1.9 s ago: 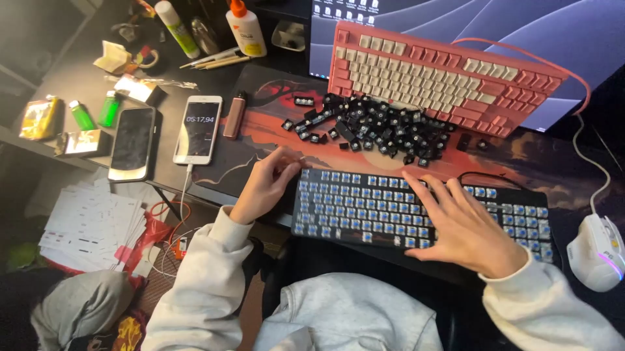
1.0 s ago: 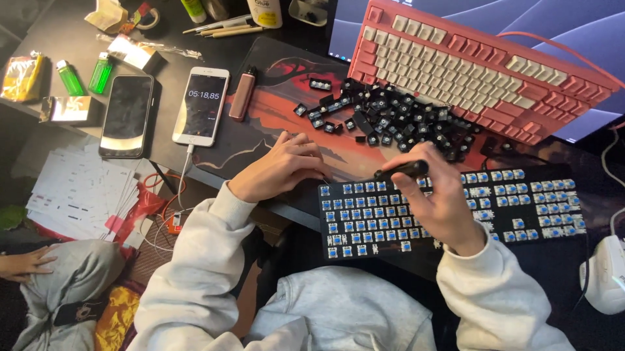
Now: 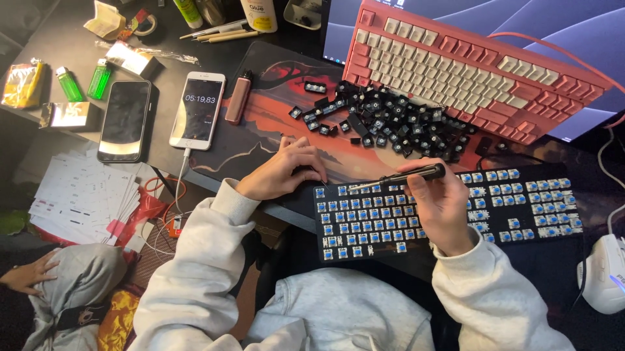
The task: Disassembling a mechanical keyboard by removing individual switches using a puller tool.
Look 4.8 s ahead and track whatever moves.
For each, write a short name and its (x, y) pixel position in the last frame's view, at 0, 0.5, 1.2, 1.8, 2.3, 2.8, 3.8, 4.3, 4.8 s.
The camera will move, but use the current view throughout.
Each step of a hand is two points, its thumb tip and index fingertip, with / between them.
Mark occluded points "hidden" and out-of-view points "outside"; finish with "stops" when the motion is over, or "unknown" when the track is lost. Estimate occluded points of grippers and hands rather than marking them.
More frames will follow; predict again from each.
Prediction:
black-handled screwdriver: (398, 177) (405, 177) (425, 178) (497, 234) (497, 209) (498, 177) (426, 174) stops
thin metal tweezers: (321, 180) (298, 162) (267, 139) (285, 136) (333, 148) (382, 161) (375, 172) hidden hidden
left hand: (324, 178)/(322, 180) (310, 157)/(312, 157) (266, 129)/(264, 132) (276, 134)/(281, 133) (351, 157)/(355, 155) (368, 163)/(379, 158) (372, 175)/(373, 172) stops
right hand: (408, 173)/(398, 171) (422, 171)/(407, 171) (445, 171)/(428, 170) (467, 234)/(469, 248) outside (518, 158)/(475, 146) (419, 173)/(411, 167) (415, 175)/(409, 168) (410, 172)/(410, 167)

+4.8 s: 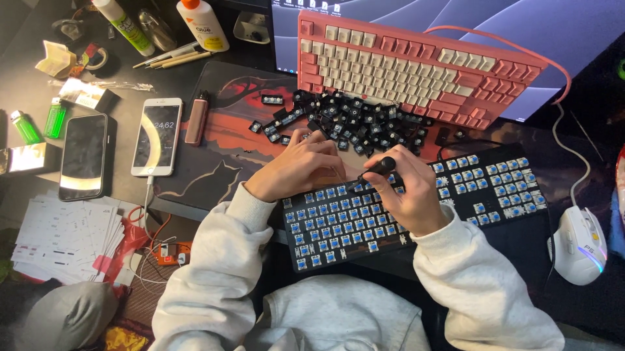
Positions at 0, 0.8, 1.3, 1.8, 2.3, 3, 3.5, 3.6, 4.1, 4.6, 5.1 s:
black-handled screwdriver: (375, 172) (357, 181) (365, 174) (364, 176) (369, 174) (361, 175) (358, 179) (358, 177) hidden hidden hidden
right hand: (363, 171)/(365, 166) (355, 191)/(348, 171) (369, 177)/(353, 163) (375, 174)/(355, 165) (363, 179)/(351, 164) (358, 187)/(350, 154) (357, 179)/(342, 164) (358, 178)/(340, 155) (351, 182)/(346, 161) (344, 173)/(364, 159) (354, 175)/(353, 162)

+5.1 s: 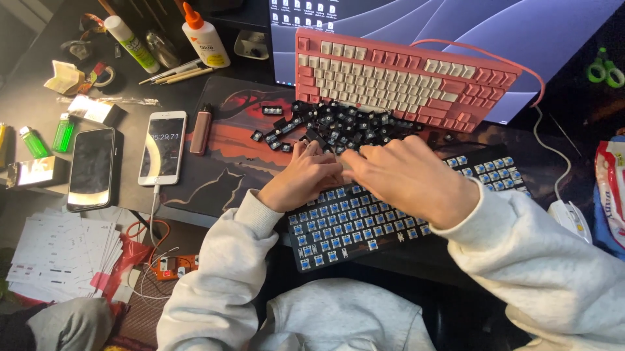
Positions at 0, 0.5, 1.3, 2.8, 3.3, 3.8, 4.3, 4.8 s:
right hand: (355, 175)/(353, 164) (377, 171)/(366, 165) (369, 178)/(361, 183) (362, 179)/(359, 160) (356, 180)/(346, 165) (375, 180)/(330, 154) (354, 176)/(343, 160) (374, 169)/(362, 172)

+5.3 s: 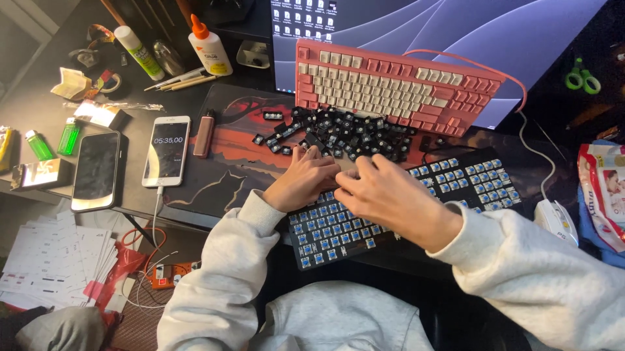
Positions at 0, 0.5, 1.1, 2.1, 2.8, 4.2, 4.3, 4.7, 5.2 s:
right hand: (365, 183)/(360, 187) (363, 172)/(363, 176) (363, 180)/(353, 186) (365, 178)/(365, 179) (365, 171)/(362, 172) (369, 175)/(362, 177) (369, 173)/(364, 172) (365, 169)/(362, 174) (362, 166)/(361, 173)

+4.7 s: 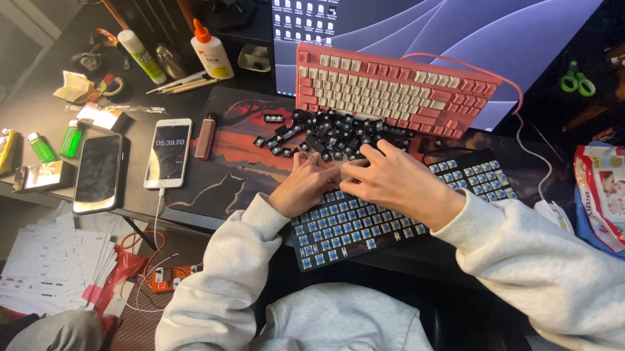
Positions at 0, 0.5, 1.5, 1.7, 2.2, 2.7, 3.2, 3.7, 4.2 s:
black keyboard with exposed blue switches: (405, 208) (405, 208) (405, 208) (405, 208) (405, 208) (405, 208) (407, 213) (383, 197) (377, 200)
black-handled screwdriver: hidden hidden (414, 186) (415, 185) (420, 188) (433, 188) (470, 185) (469, 188) (453, 198)
left hand: (338, 185)/(332, 188) (337, 185)/(331, 187) (331, 188)/(334, 187) (332, 184)/(333, 185) (233, 165)/(236, 165) (232, 164)/(233, 164) (339, 274)/(316, 198) (280, 228)/(261, 166) (273, 245)/(278, 247)
right hand: (366, 171)/(363, 175) (363, 168)/(362, 175) (431, 195)/(419, 179) (419, 188)/(414, 177) (421, 192)/(418, 184) (430, 192)/(430, 181) (463, 192)/(470, 180) (462, 193)/(469, 181) (447, 207)/(452, 194)

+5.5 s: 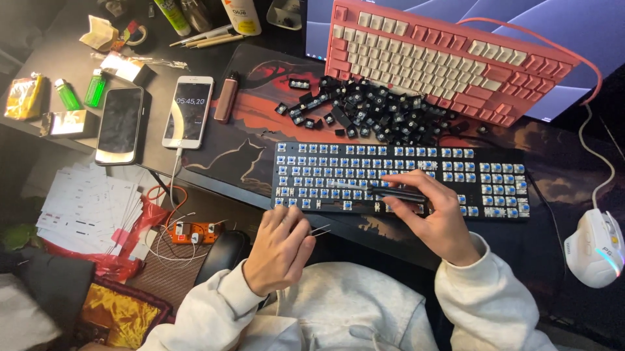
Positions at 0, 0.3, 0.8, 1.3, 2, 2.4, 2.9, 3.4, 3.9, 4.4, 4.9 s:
black-handled screwdriver: (381, 190) (386, 197) (381, 199) (376, 200) (375, 199) (369, 204) (356, 207) (353, 201) hidden hidden hidden
thin metal tweezers: (318, 230) (318, 222) (328, 212) (330, 211) (333, 211) (333, 211) (333, 211) (333, 211) (333, 211) (329, 212) hidden
left hand: (313, 239)/(311, 236) (316, 231)/(323, 219) (317, 222)/(317, 213) (312, 225)/(320, 208) (312, 223)/(325, 210) stops
right hand: (387, 204)/(386, 185) (389, 206)/(391, 192) (380, 205)/(384, 195) (373, 207)/(376, 195) (372, 200)/(371, 194) (359, 208)/(363, 202) (350, 212)/(356, 207) (349, 205)/(356, 201) (352, 205)/(353, 192) (356, 203)/(362, 212) (349, 191)/(350, 194)

